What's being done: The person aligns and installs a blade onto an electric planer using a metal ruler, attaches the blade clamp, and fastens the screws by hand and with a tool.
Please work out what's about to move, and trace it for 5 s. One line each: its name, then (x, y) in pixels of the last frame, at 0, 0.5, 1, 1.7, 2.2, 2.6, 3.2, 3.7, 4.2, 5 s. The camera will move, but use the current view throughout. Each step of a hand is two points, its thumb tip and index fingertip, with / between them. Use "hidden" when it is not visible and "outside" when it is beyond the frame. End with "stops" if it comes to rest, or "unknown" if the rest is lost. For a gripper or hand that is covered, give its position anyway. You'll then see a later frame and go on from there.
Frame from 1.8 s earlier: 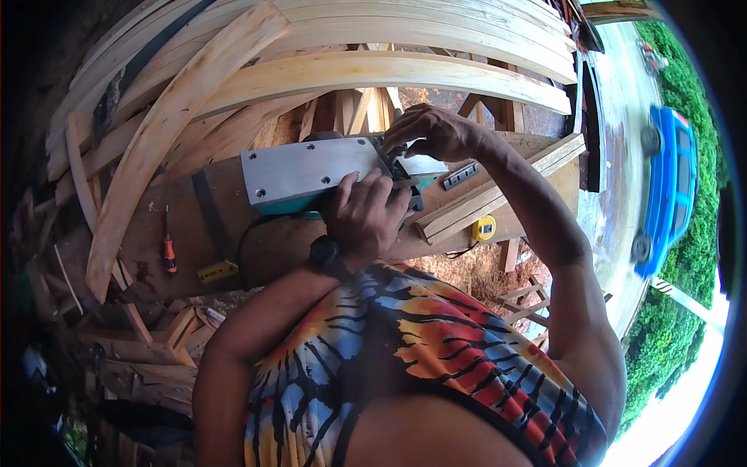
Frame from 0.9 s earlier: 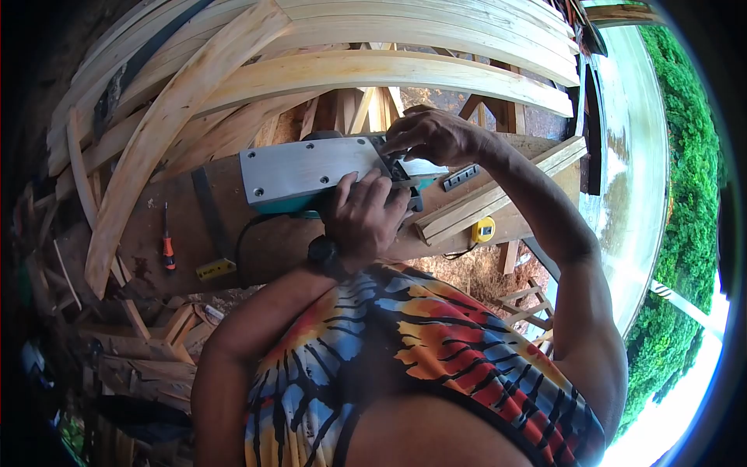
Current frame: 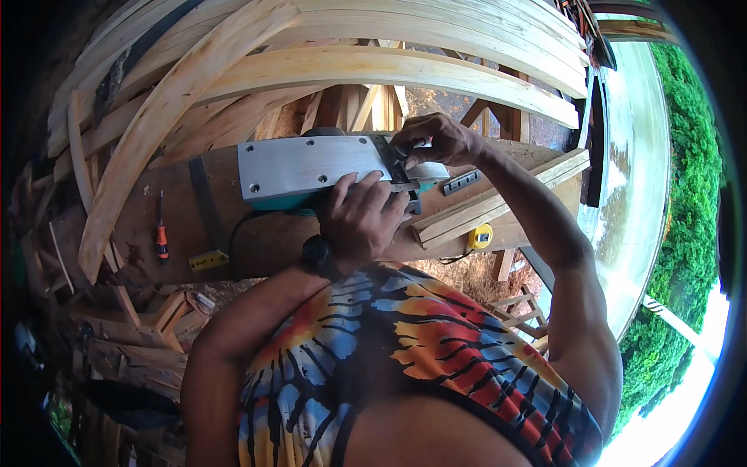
right hand: (407, 165)/(400, 150) (402, 160)/(387, 143) (397, 161)/(375, 143) (402, 160)/(398, 147) (405, 146)/(399, 143) (404, 145)/(394, 140) (396, 163)/(385, 144) (384, 156)/(395, 145) (382, 154)/(386, 148) (376, 153)/(391, 148)

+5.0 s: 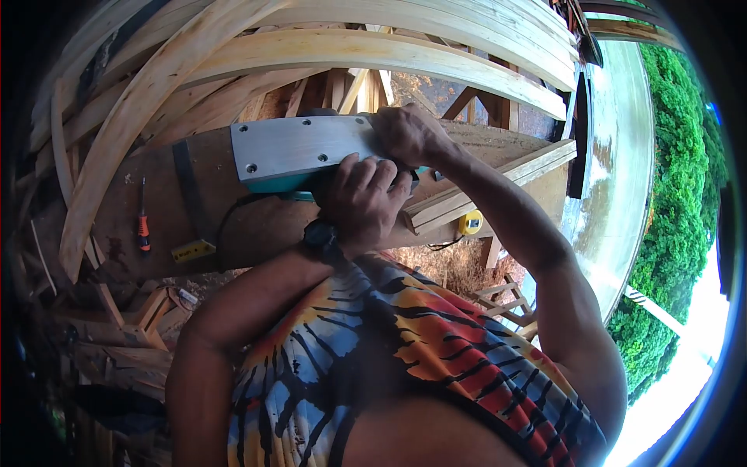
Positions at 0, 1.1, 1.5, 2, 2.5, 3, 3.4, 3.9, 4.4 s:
right hand: (369, 136)/(384, 131) (381, 149)/(387, 142) (379, 148)/(378, 140) (379, 126)/(391, 127) (376, 136)/(381, 130) (377, 143)/(385, 137) (384, 129)/(391, 130) (384, 127)/(391, 131) (377, 97)/(392, 109)

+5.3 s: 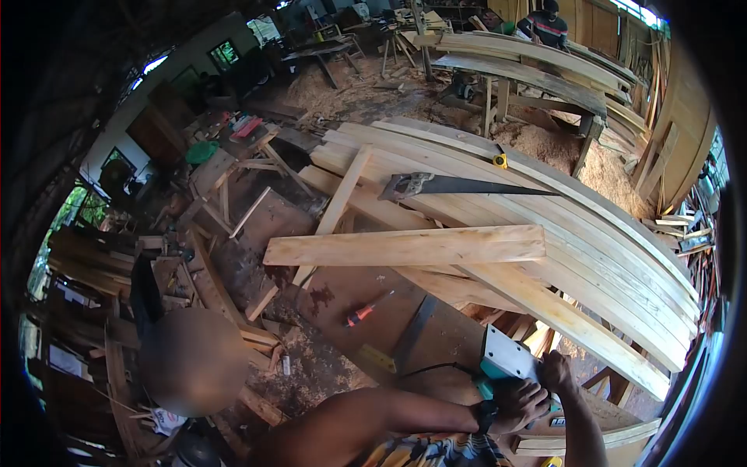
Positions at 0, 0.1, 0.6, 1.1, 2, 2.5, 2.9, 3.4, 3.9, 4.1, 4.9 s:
small socket wrench: hidden hidden hidden hidden hidden hidden hidden hidden (585, 439) (560, 455) (570, 457)
left hand: (539, 410)/(545, 402) (538, 409)/(545, 401) (538, 409)/(546, 399) (537, 414)/(546, 403) (534, 420)/(548, 406) (536, 412)/(543, 403) (538, 412)/(544, 404) (536, 411)/(545, 402) (530, 416)/(551, 402) (524, 413)/(551, 402) (524, 415)/(548, 401)
right hand: (540, 366)/(543, 363) (541, 365)/(544, 362) (541, 364)/(545, 365) (557, 338)/(558, 355) (538, 365)/(544, 369) (538, 363)/(546, 364) (539, 357)/(543, 356) (538, 351)/(544, 354) (606, 400)/(604, 401) (585, 440)/(584, 435) (582, 452)/(597, 454)

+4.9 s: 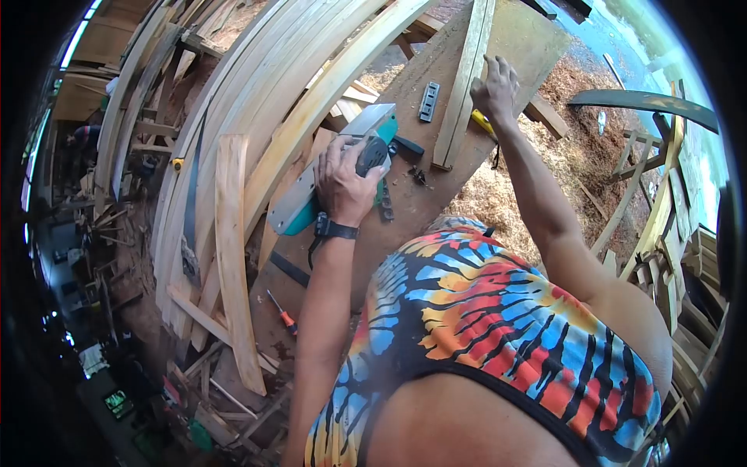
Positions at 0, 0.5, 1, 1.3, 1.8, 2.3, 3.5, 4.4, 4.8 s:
teal electric planer: (333, 170) (333, 169) (333, 169) (335, 168) (351, 164) (348, 175) stops
left hand: (380, 172)/(363, 141) (377, 166)/(366, 141) (376, 166)/(364, 147) (377, 167)/(363, 151) (371, 184)/(347, 149) (371, 256)/(352, 230) (355, 349)/(353, 337) (458, 285)/(452, 267) (477, 282)/(470, 264)
right hand: (479, 78)/(488, 56) (407, 145)/(404, 122) (410, 133)/(408, 111) (405, 148)/(402, 124) unknown

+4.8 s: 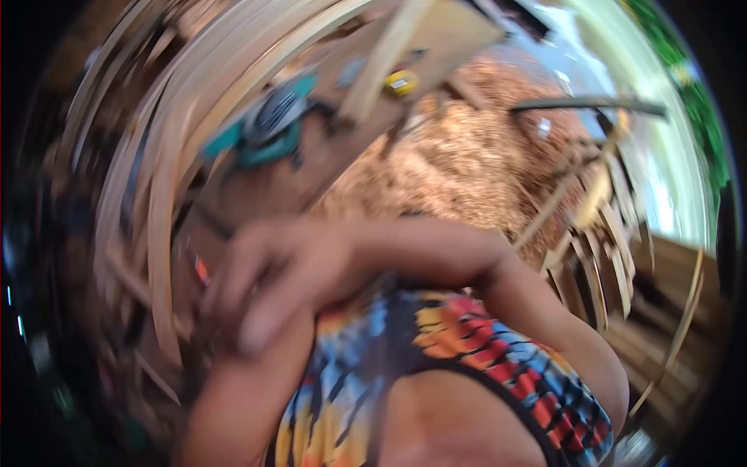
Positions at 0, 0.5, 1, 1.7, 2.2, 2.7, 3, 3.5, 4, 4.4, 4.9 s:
left hand: (377, 223)/(370, 207) (394, 214)/(387, 199) (377, 230)/(370, 216) (387, 232)/(386, 205) (306, 172)/(307, 165) (295, 182)/(306, 179) (295, 190)/(300, 188) (288, 195)/(290, 192) (291, 201)/(290, 200) (304, 225)/(302, 223) (301, 182)/(300, 179)
right hand: (281, 270)/(274, 299) (393, 139)/(386, 159) (402, 166)/(402, 164) (413, 167)/(409, 169) (377, 142)/(331, 153) (353, 155)/(310, 182) (346, 156)/(306, 189) (341, 154)/(297, 196) (336, 156)/(303, 204) (326, 169)/(319, 225) (354, 146)/(359, 195)

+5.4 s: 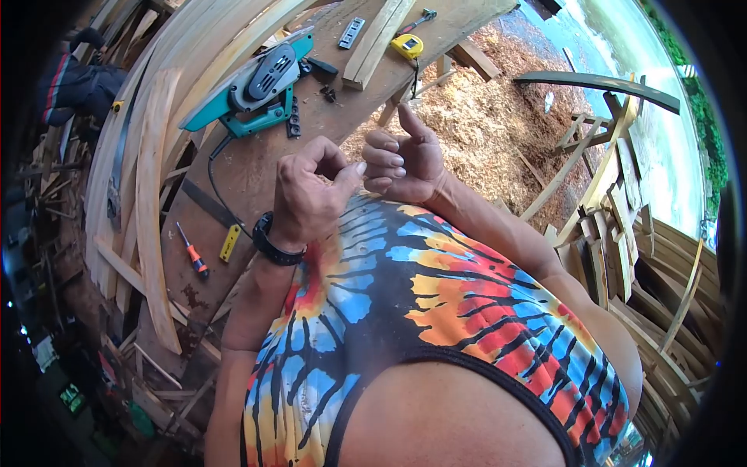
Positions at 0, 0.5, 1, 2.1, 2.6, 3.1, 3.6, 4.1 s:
left hand: (355, 166)/(352, 161) (380, 163)/(387, 154) (322, 157)/(337, 162) (305, 223)/(305, 215) (320, 241)/(315, 246) (295, 222)/(289, 199) (241, 165)/(239, 158) (191, 163)/(205, 171)
right hand: (403, 101)/(399, 146) (414, 118)/(370, 159) (361, 162)/(330, 175) (336, 248)/(311, 209) (352, 218)/(350, 209) (335, 218)/(295, 203) (275, 198)/(245, 161) (287, 114)/(285, 89)

